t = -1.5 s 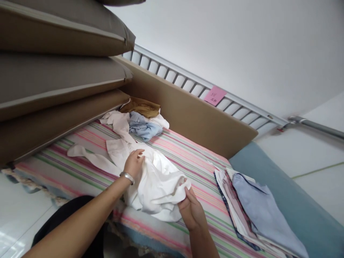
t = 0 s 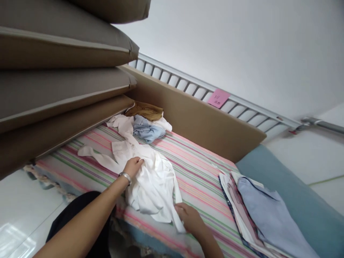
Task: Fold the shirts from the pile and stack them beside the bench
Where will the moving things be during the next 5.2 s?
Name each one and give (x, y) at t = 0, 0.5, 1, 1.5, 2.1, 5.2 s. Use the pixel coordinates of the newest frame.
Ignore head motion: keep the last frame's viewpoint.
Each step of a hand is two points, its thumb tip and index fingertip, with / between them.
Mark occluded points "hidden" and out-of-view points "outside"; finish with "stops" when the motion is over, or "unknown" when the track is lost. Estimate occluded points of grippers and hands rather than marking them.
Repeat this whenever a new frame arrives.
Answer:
white long-sleeved shirt: (153, 182) (150, 180) (155, 183) (194, 149) (318, 190) (162, 199)
left hand: (144, 160)/(139, 166) (136, 175)/(137, 171) (140, 159)/(139, 162) (206, 63)/(194, 72) unknown
right hand: (178, 205)/(175, 207) (171, 184)/(167, 181) (187, 175)/(186, 175) (315, 130)/(314, 132) unknown

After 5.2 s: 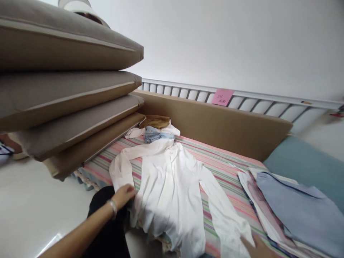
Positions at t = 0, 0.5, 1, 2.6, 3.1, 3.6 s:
white long-sleeved shirt: (172, 192) (171, 193) (168, 198) (172, 189) stops
left hand: (134, 190)/(134, 191) (138, 206)/(140, 205) (127, 196)/(130, 196) (144, 176)/(146, 170) stops
right hand: (245, 233)/(244, 229) (204, 235)/(203, 246) (216, 242)/(208, 234) unknown

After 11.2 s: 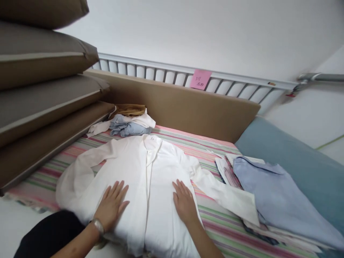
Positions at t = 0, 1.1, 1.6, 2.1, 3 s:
right hand: (175, 193)/(173, 183) (244, 242)/(243, 235) (240, 225)/(238, 215) (237, 221)/(235, 217) (185, 208)/(184, 196)

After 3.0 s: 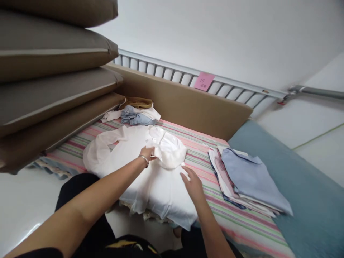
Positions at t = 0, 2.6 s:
white long-sleeved shirt: (150, 168) (141, 166)
left hand: (157, 145)/(155, 145) (120, 127)/(116, 119)
right hand: (182, 174)/(181, 168) (167, 214)/(167, 218)

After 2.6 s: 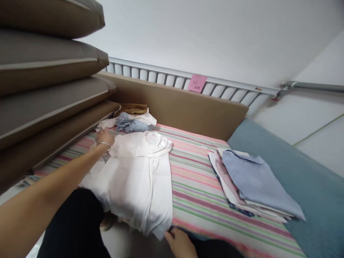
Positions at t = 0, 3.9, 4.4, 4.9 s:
left hand: (114, 137)/(109, 129) (99, 154)/(104, 148) (103, 132)/(102, 134) (114, 121)/(111, 125)

